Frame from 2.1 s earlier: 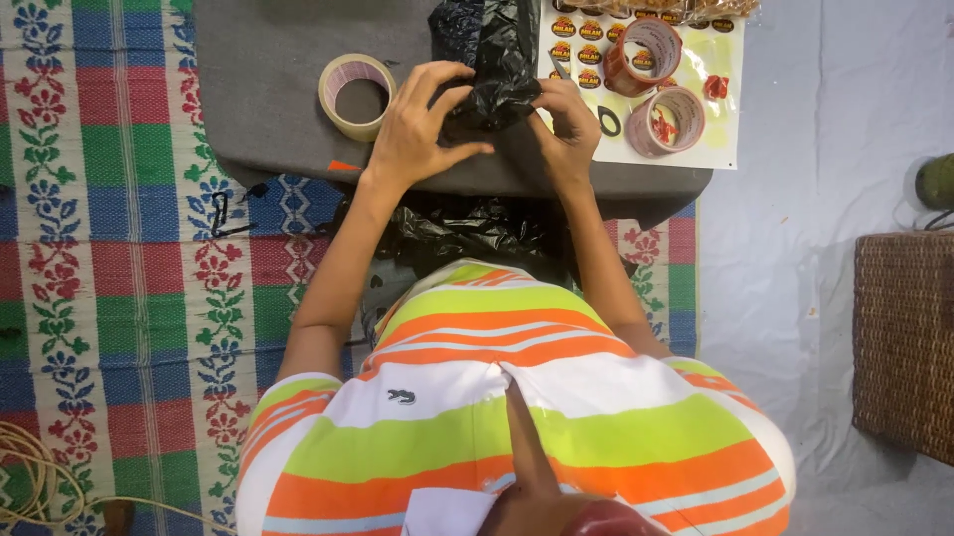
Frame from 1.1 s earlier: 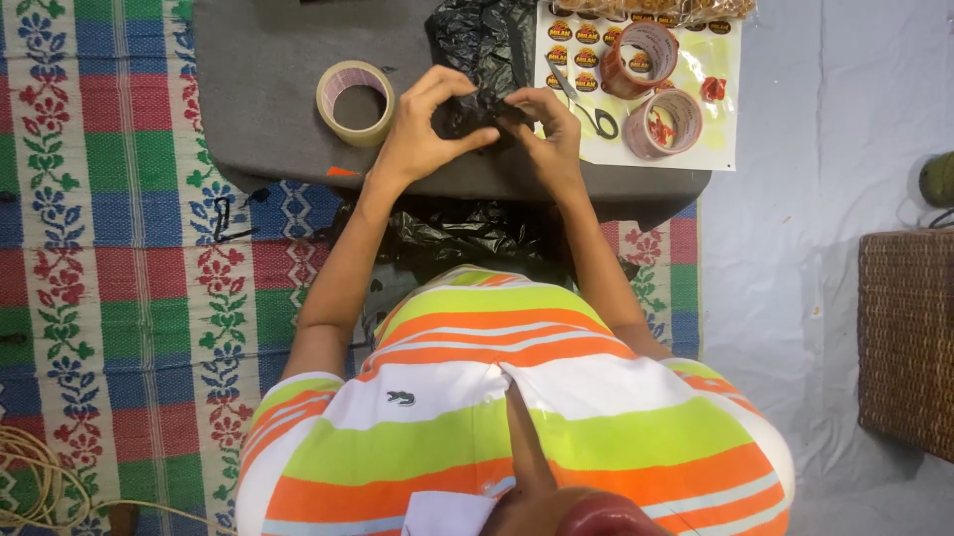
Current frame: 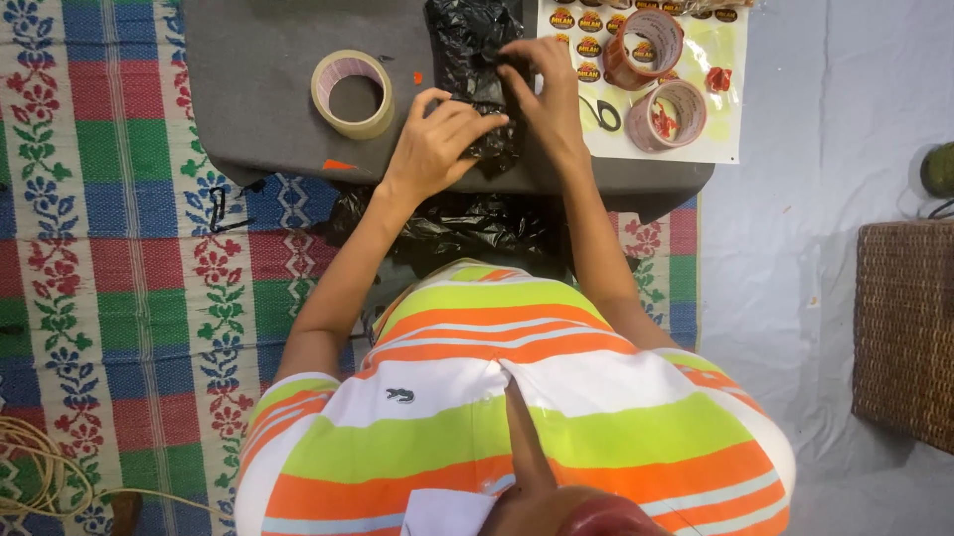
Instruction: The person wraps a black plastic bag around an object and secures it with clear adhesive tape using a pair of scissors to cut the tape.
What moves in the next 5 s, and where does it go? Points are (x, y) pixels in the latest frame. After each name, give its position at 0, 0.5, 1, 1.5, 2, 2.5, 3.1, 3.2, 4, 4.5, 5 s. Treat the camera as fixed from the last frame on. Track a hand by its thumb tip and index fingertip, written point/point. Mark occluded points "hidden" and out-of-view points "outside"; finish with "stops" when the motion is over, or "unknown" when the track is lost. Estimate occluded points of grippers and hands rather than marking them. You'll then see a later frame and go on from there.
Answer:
black plastic-wrapped package: (475, 74) (472, 65) (481, 42) (482, 37) (479, 43) (481, 30) stops
clear tape roll: (352, 94) (352, 94) (352, 94) (352, 94) (352, 94) (355, 89) (478, 94) (490, 98) (504, 134) stops
left hand: (483, 154)/(500, 117) (487, 135)/(493, 109) (480, 87)/(477, 73) (480, 99)/(476, 76) (478, 91)/(477, 72) (402, 108)/(328, 35) (485, 94)/(491, 45) (472, 85)/(503, 69) (503, 116)/(496, 73) (501, 123)/(490, 76) (501, 123)/(486, 70)
right hand: (502, 72)/(506, 52) (497, 56)/(516, 19) (501, 93)/(509, 72) (490, 117)/(488, 91) (487, 94)/(503, 84) (506, 65)/(519, 72) (512, 124)/(514, 83) (518, 125)/(516, 84) (524, 126)/(538, 90) (523, 134)/(538, 85) (521, 136)/(530, 91)

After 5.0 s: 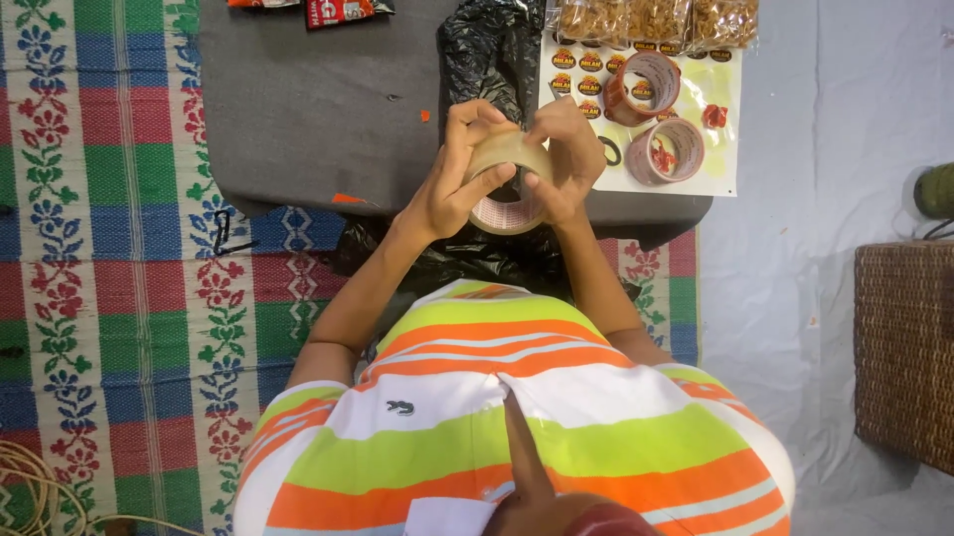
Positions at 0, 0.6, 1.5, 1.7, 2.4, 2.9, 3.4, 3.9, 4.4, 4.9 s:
clear tape roll: (510, 183) (515, 189) (514, 199) (516, 201) (511, 203) (513, 198) (512, 197) (507, 189) stops
left hand: (508, 165)/(493, 115) (516, 174)/(504, 119) (519, 184)/(504, 128) (518, 186)/(504, 130) (512, 186)/(498, 132) (514, 181)/(502, 129) (512, 180)/(500, 128) stops
right hand: (527, 178)/(535, 134) (532, 185)/(539, 141) (531, 193)/(539, 155) (530, 197)/(538, 153) (527, 195)/(537, 155) (529, 190)/(541, 150) (527, 189)/(541, 148) (522, 184)/(544, 159) (522, 179)/(538, 145) (528, 181)/(545, 157)

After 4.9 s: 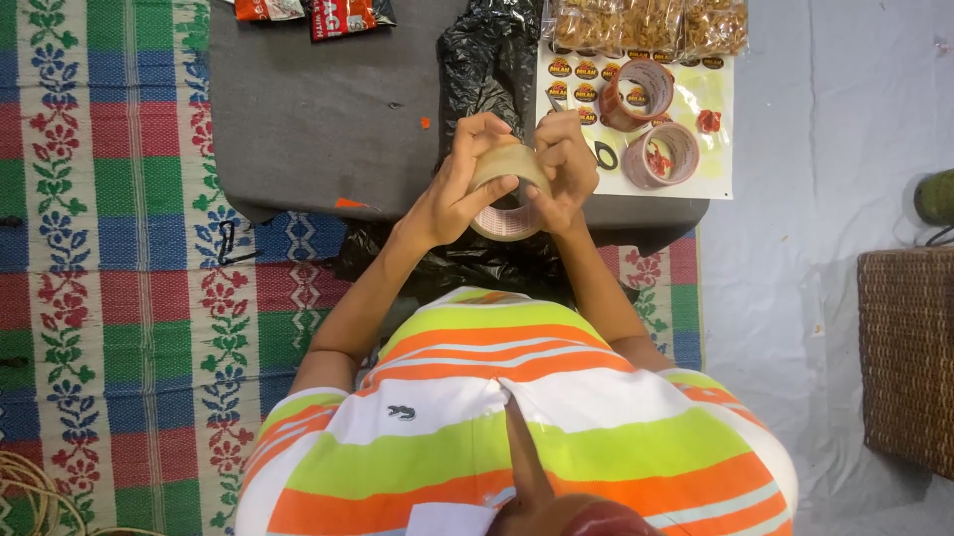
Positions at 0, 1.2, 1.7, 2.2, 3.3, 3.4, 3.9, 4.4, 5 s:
clear tape roll: (508, 191) (515, 186) (507, 186) (500, 177) (486, 174) (487, 174) (453, 145) (419, 122) (419, 148)
left hand: (511, 178)/(500, 125) (509, 171)/(500, 123) (506, 170)/(499, 123) (491, 161)/(480, 114) (474, 130)/(479, 92) (478, 129)/(477, 75) (424, 90)/(428, 51) (392, 79)/(395, 73) (450, 122)/(430, 83)
right hand: (527, 186)/(543, 163) (528, 178)/(542, 155) (526, 186)/(542, 165) (528, 167)/(509, 142) (512, 129)/(518, 124) (509, 126)/(517, 120) (512, 146)/(518, 145) (497, 118)/(492, 109) (446, 104)/(447, 90)

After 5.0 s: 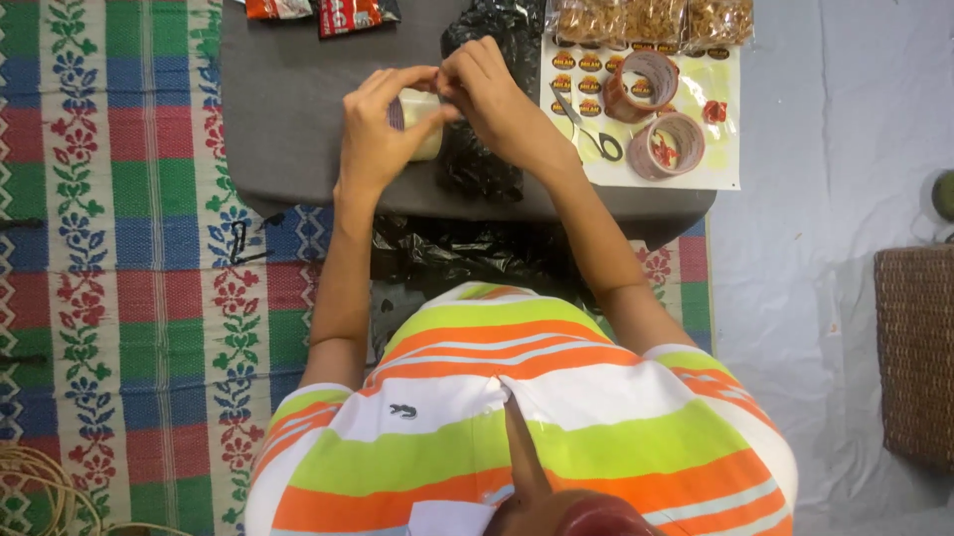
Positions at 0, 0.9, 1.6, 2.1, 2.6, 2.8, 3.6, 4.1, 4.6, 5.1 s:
clear tape roll: (416, 124) (435, 112) (438, 107) (422, 120) (378, 103) (399, 84) stops
black-handled scissors: (578, 124) (577, 129) (544, 117) (467, 96) (436, 79) (445, 74) (561, 92) (568, 124) stops
strip of clear tape: hidden hidden hidden hidden (392, 48) (409, 92) (443, 105) (470, 122) (470, 119) (461, 119)
left hand: (452, 112)/(433, 74) (425, 72)/(421, 66) (435, 67)/(430, 61) (437, 71)/(433, 65) (387, 38)/(382, 30) (405, 66)/(405, 59) (432, 92)/(438, 85) (457, 110)/(463, 94) (457, 118)/(461, 101) (442, 117)/(445, 100)
right hand: (448, 95)/(449, 81) (575, 160)/(589, 133) (555, 168)/(567, 107) (505, 132)/(490, 87) (474, 101)/(452, 74) (469, 105)/(454, 68) (570, 131)/(587, 102) (480, 214)/(502, 127) (503, 148)/(510, 98) (504, 134)/(507, 128)

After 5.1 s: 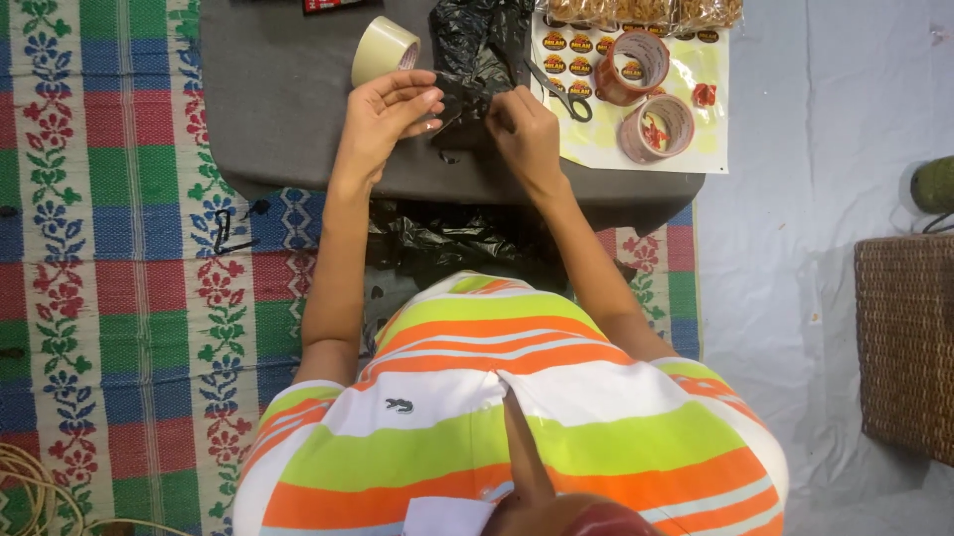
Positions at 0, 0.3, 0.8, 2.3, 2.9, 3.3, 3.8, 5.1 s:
black plastic-wrapped package: (477, 71) (480, 73) (478, 71) (481, 71) (480, 68) (479, 83) (471, 88) (492, 99)
strip of clear tape: (450, 98) (452, 96) (454, 91) (469, 87) (480, 96) (485, 124) (484, 173) (456, 151)
left hand: (430, 95)/(434, 78) (433, 93)/(437, 76) (435, 93)/(441, 74) (452, 68)/(453, 62) (468, 103)/(465, 91) (472, 132)/(471, 120) (490, 166)/(488, 155) (452, 139)/(450, 130)
right hand: (493, 115)/(497, 109) (468, 116)/(494, 94) (466, 131)/(469, 87) (492, 95)/(490, 73) (502, 85)/(501, 56) (494, 74)/(520, 34) (476, 68)/(520, 31) (540, 49)/(567, 16)

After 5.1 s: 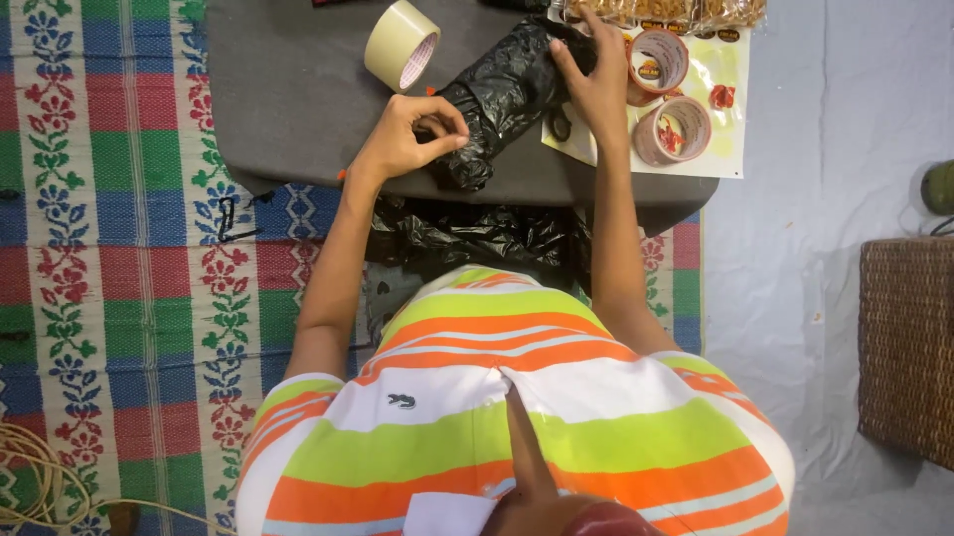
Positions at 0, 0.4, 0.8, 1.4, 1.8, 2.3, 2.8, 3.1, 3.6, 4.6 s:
strip of clear tape: (467, 150) (476, 126) (478, 118) (479, 112) (500, 93) (483, 98) (472, 98) (506, 107) (545, 46) hidden
left hand: (463, 138)/(461, 129) (466, 117)/(463, 105) (468, 120)/(464, 81) (474, 180)/(469, 134) (494, 180)/(485, 101) (461, 142)/(432, 85) (453, 100)/(458, 73) (445, 86)/(450, 76) (408, 130)/(446, 125) (473, 142)/(469, 61)
right hand: (555, 45)/(583, 10) (488, 126)/(495, 96) (489, 105)/(483, 106) (498, 100)/(500, 97) (519, 76)/(520, 72) (499, 80)/(494, 81) (495, 94)/(495, 84) (530, 83)/(527, 76) (533, 97)/(569, 39) (514, 139)/(574, 56)

